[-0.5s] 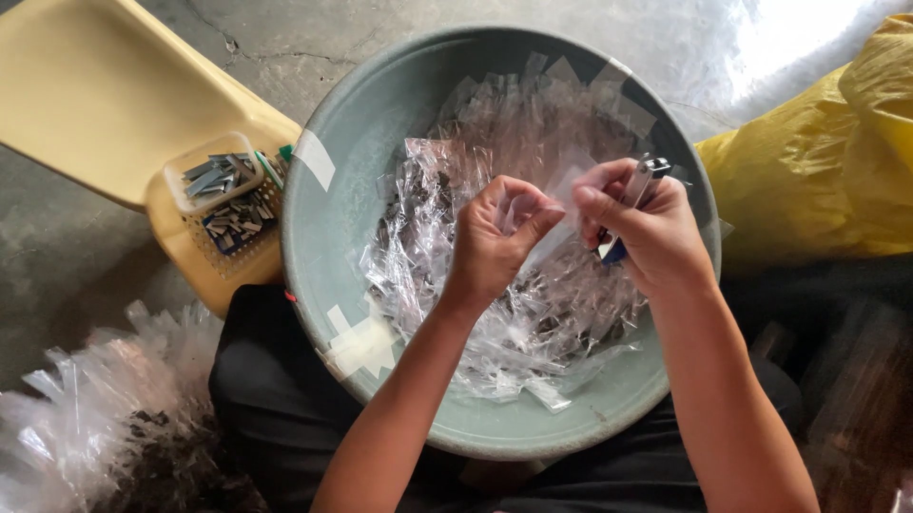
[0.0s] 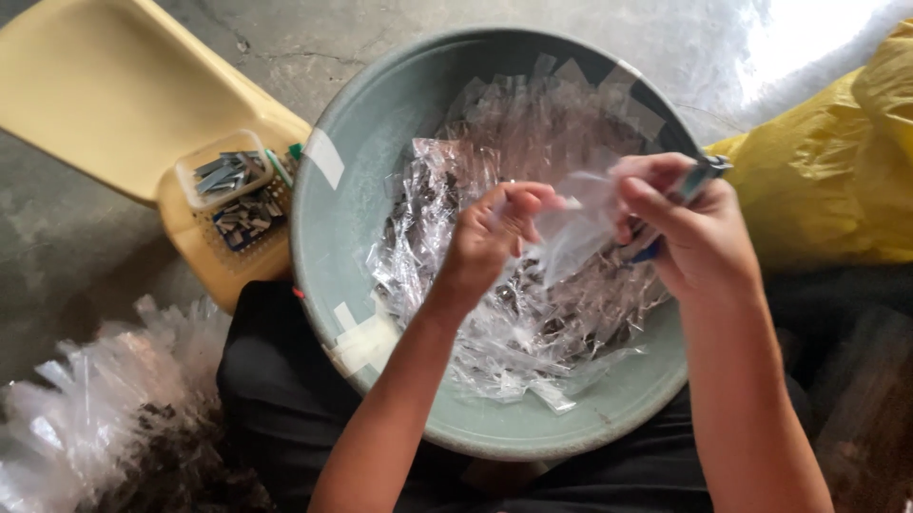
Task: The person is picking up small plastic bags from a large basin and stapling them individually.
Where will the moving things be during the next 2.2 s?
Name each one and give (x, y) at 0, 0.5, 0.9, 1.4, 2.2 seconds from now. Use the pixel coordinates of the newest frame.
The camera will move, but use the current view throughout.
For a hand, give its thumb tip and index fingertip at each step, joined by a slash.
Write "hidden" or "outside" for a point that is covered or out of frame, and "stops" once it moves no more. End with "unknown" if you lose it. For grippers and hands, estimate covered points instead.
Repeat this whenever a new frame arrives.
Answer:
small metal and blue stapler: (673, 208) (633, 242) (579, 229) (600, 214) (540, 213)
small clear plastic bag: (573, 231) (556, 267) (525, 278) (531, 246) (512, 266)
left hand: (534, 204)/(549, 203) (497, 188)/(543, 168) (548, 263)/(526, 189) (526, 254)/(545, 283) (511, 278)/(520, 308)
right hand: (625, 192)/(624, 189) (571, 264)/(553, 219) (525, 240)/(532, 227) (541, 214)/(553, 205) (532, 162)/(530, 222)

